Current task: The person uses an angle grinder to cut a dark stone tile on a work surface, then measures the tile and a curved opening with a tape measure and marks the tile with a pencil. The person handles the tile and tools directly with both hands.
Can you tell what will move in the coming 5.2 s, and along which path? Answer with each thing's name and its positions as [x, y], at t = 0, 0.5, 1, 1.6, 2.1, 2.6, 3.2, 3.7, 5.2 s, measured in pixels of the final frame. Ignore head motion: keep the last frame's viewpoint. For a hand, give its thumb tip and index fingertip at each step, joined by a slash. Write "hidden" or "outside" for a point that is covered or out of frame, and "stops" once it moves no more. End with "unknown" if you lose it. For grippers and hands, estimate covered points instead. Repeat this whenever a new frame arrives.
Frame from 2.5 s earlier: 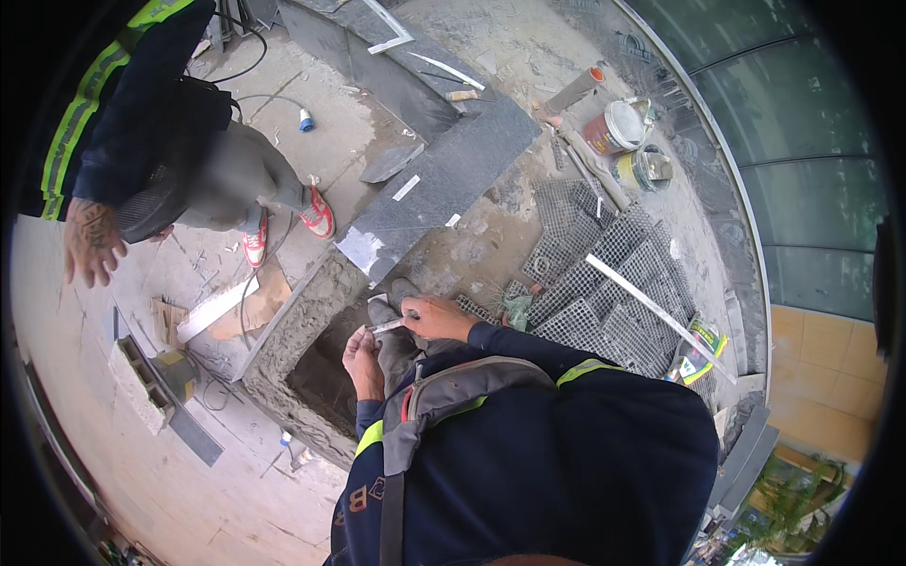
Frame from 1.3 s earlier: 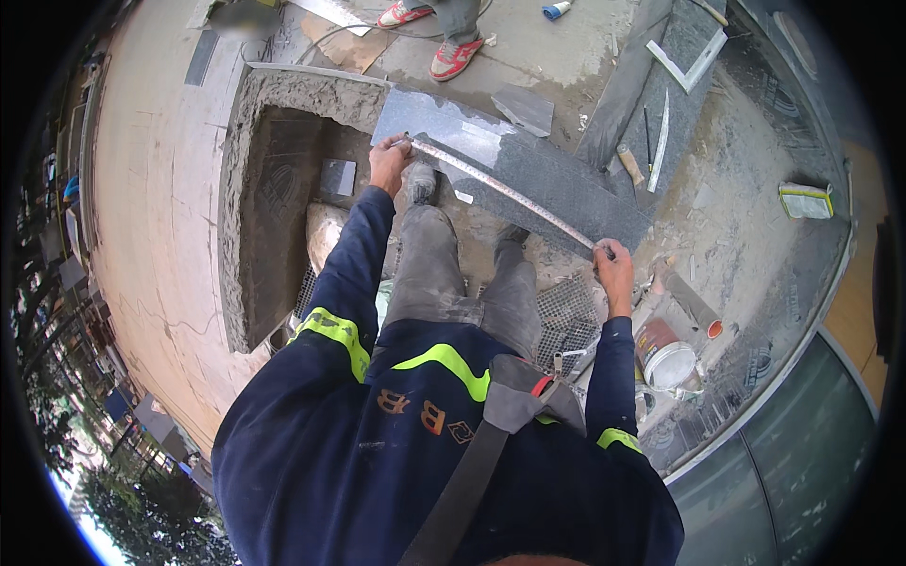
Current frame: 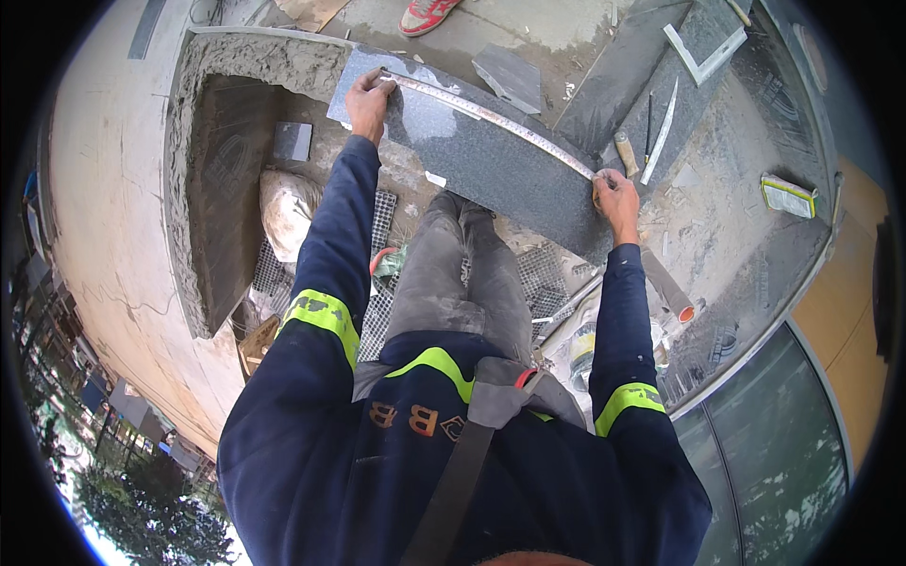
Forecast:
orange and black tape measure: [606, 180] [655, 218] [666, 233] [663, 226] [651, 222] [656, 227] [644, 222] [636, 236] [645, 246]
black pencil: [648, 127] [648, 127] [648, 127] [648, 127] [648, 127] [648, 127] [648, 127] [648, 127] [688, 242]
left hand: [395, 83]/[383, 70] [393, 83]/[382, 71] [397, 81]/[385, 70] [374, 76]/[360, 69] [367, 72]/[354, 64] [538, 146]/[540, 129] [599, 187]/[597, 177] stops
right hand: [598, 179]/[600, 177] [646, 210]/[648, 208] [655, 223]/[654, 227] [651, 218]/[650, 218] [649, 225]/[648, 219] [645, 224]/[645, 218] [635, 219]/[641, 213] [657, 202]/[663, 195] [656, 237]/[666, 227]

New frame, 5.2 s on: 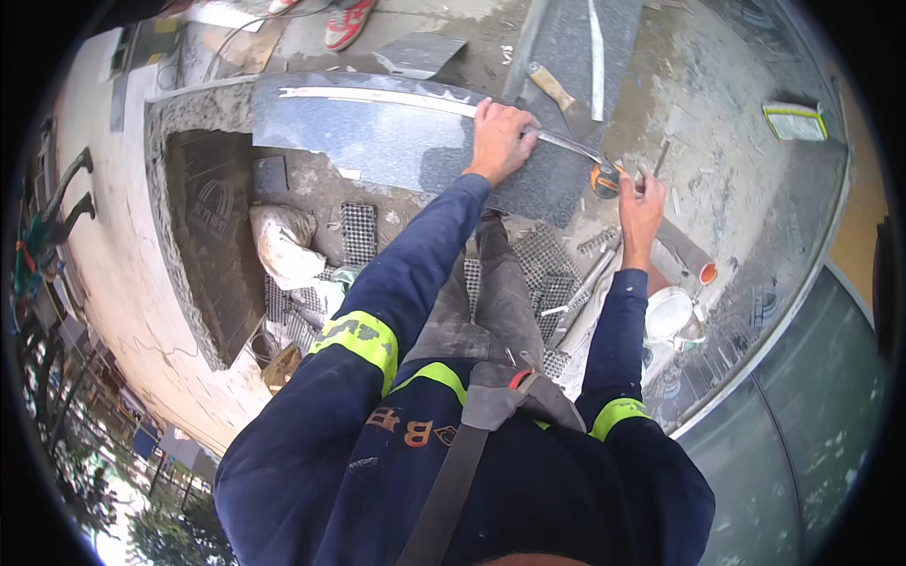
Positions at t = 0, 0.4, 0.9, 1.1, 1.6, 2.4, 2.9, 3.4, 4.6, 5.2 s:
orange and black tape measure: [606, 181] [606, 173] [641, 173] [637, 166] [605, 157] [603, 166] [606, 165] [600, 153] [617, 142] [568, 54]
black pencil: [660, 161] [637, 147] [661, 144] [652, 134] [621, 123] [666, 120] [656, 134] [562, 135] [628, 104] hidden
left hand: [527, 130]/[525, 119] [535, 131]/[534, 123] [534, 126]/[527, 117] [535, 127]/[524, 119] [537, 130]/[528, 122] [535, 133]/[534, 126] [536, 135]/[535, 129] [536, 133]/[534, 129] [445, 262]/[430, 247] [358, 212]/[340, 205]
right hand: [617, 166]/[629, 153] [598, 167]/[618, 160] [624, 167]/[635, 159] [621, 163]/[631, 154] [594, 159]/[604, 147] [654, 118]/[647, 107] [650, 119]/[640, 127] [591, 155]/[596, 144] [625, 108]/[612, 105] [590, 22]/[593, 33]

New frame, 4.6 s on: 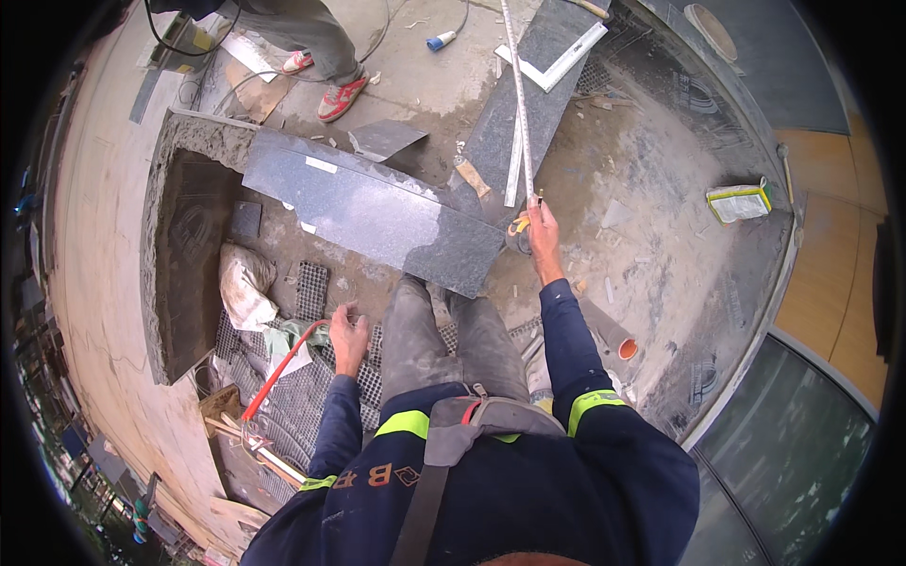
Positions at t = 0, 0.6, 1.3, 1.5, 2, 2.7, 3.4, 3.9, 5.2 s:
orange and black tape measure: [522, 231] [496, 156] [508, 156] stops
long dark stone tile with pointed end: [379, 215] [379, 215] [375, 209] [359, 213] [359, 200] [207, 153] [211, 143] [214, 147] [223, 152]
black pencil: [539, 200] hidden hidden hidden hidden [269, 169] [271, 164] stops
left hand: [366, 318]/[356, 303] [305, 260]/[292, 251] [302, 197]/[303, 205] [307, 197]/[307, 205] [285, 201]/[277, 204] [168, 146]/[173, 144] [173, 139]/[180, 138] [176, 140]/[178, 143] [180, 139]/[179, 146]
right hand: [535, 203]/[527, 201] [521, 129]/[525, 139] [512, 261]/[518, 274] [510, 253]/[512, 267] [505, 250]/[506, 270] [260, 153]/[274, 165] [264, 147]/[278, 167] [266, 154]/[278, 175] [266, 154]/[273, 178]

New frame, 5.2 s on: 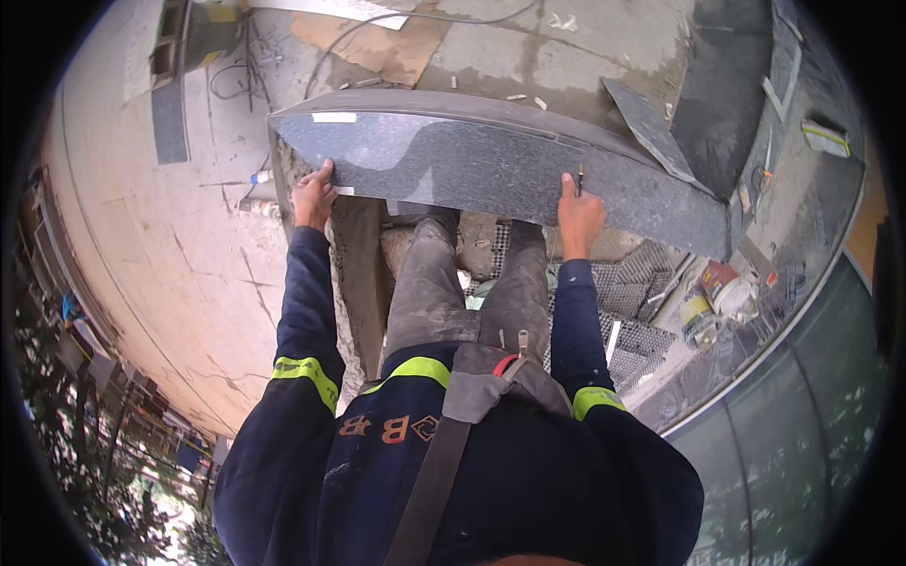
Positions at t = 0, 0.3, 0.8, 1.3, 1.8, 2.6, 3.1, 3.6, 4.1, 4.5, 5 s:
long dark stone tile with pointed end: [442, 163] [421, 155] [427, 147] [431, 138] [433, 137] [439, 158] [449, 164] [440, 162] [449, 163] stops
black pencil: [579, 181] [584, 180] [598, 172] [604, 152] [611, 148] [607, 165] [602, 162] [603, 165] [595, 159] stops
left hand: [327, 161]/[323, 170] [331, 164]/[325, 176] [361, 177]/[365, 178] [360, 168]/[362, 172] [359, 168]/[360, 172] [387, 191]/[393, 195] [520, 208]/[522, 210] [531, 211]/[519, 211] [523, 213]/[520, 215] stops
right hand: [568, 177]/[574, 201] [565, 173]/[574, 199] [585, 162]/[592, 176] [584, 148]/[600, 141] [589, 151]/[602, 147] [578, 165]/[594, 158] [574, 161]/[577, 155] [580, 164]/[581, 157] [577, 159]/[576, 154] stops

